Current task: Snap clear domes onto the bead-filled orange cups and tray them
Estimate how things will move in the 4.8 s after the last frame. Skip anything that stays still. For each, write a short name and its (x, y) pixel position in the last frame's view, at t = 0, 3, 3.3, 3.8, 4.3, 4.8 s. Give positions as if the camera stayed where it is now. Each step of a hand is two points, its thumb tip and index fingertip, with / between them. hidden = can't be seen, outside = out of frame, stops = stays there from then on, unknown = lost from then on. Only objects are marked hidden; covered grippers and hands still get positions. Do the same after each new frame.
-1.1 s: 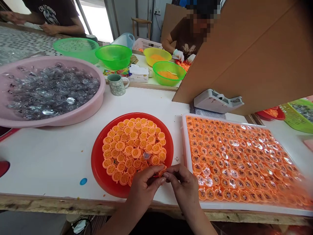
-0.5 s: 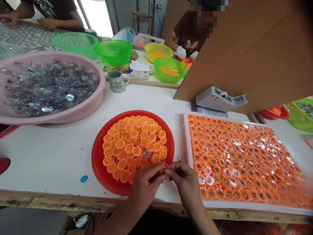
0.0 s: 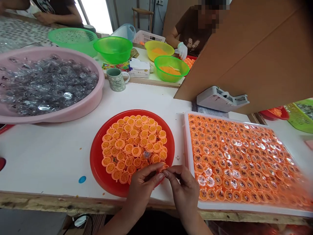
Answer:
clear plastic dome: hidden hidden (164, 168) (150, 166) (150, 174) (154, 174)
left hand: (164, 173)/(163, 164) (143, 154)/(144, 153) (144, 156)/(146, 157) (142, 165)/(147, 165) (132, 159)/(134, 153) (144, 171)/(146, 163)

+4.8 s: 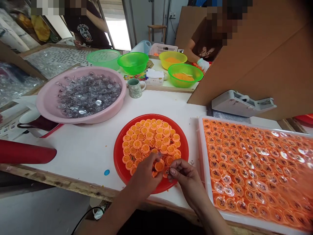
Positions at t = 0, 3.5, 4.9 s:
left hand: (160, 169)/(162, 161) (154, 154)/(156, 155) (171, 175)/(168, 168)
right hand: (170, 170)/(171, 170) (280, 182)/(275, 178) (182, 176)/(179, 171)

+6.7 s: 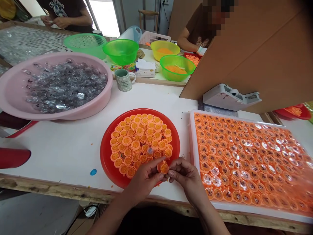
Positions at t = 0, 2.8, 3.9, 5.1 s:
bead-filled orange cup: hidden hidden (140, 155) (149, 168)
left hand: (169, 175)/(173, 163) (145, 149)/(147, 148) (141, 157)/(140, 153) (155, 170)/(158, 162)

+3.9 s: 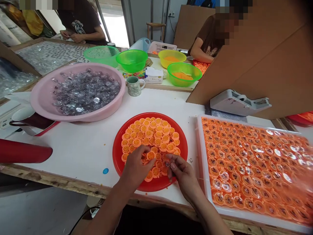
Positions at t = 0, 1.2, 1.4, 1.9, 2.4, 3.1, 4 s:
bead-filled orange cup: (151, 155) (160, 168) (159, 168) (157, 163) (167, 165) (176, 167) (178, 165)
clear plastic dome: (167, 163) (170, 166) (169, 167) (173, 172) (176, 172) (176, 170) (178, 166)
left hand: (152, 157)/(150, 153) (166, 170)/(169, 163) (164, 170)/(167, 162) (163, 168)/(162, 160) (171, 166)/(172, 159) (176, 165)/(178, 161) (180, 170)/(181, 163)
right hand: (170, 163)/(167, 160) (167, 170)/(169, 165) (167, 169)/(167, 167) (171, 171)/(175, 170) (178, 169)/(178, 162) (178, 172)/(179, 171) (181, 169)/(181, 166)

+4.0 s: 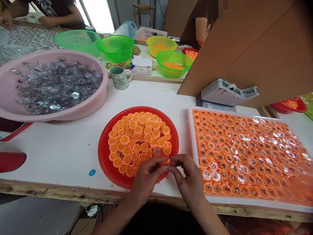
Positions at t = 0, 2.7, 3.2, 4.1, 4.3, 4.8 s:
bead-filled orange cup: hidden hidden hidden (146, 155) (148, 163) (153, 169)
clear plastic dome: hidden (157, 154) (156, 155) (156, 164) (158, 165) (163, 165)
left hand: (168, 167)/(170, 160) (129, 146)/(133, 145) (141, 145)/(148, 139) (144, 159)/(144, 152) (148, 168)/(149, 160) (155, 173)/(155, 165)

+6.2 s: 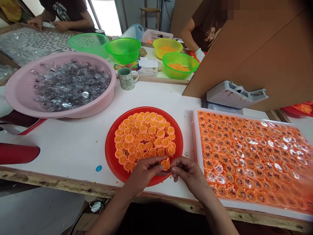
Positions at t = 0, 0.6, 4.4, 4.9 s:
handful of clear domes: hidden hidden (89, 98) (70, 94)
left hand: (166, 165)/(169, 157) (169, 168)/(169, 161) (93, 85)/(91, 86) (76, 79)/(77, 80)
right hand: (171, 166)/(173, 170) (172, 165)/(171, 166) (164, 179)/(161, 183) (165, 183)/(162, 190)

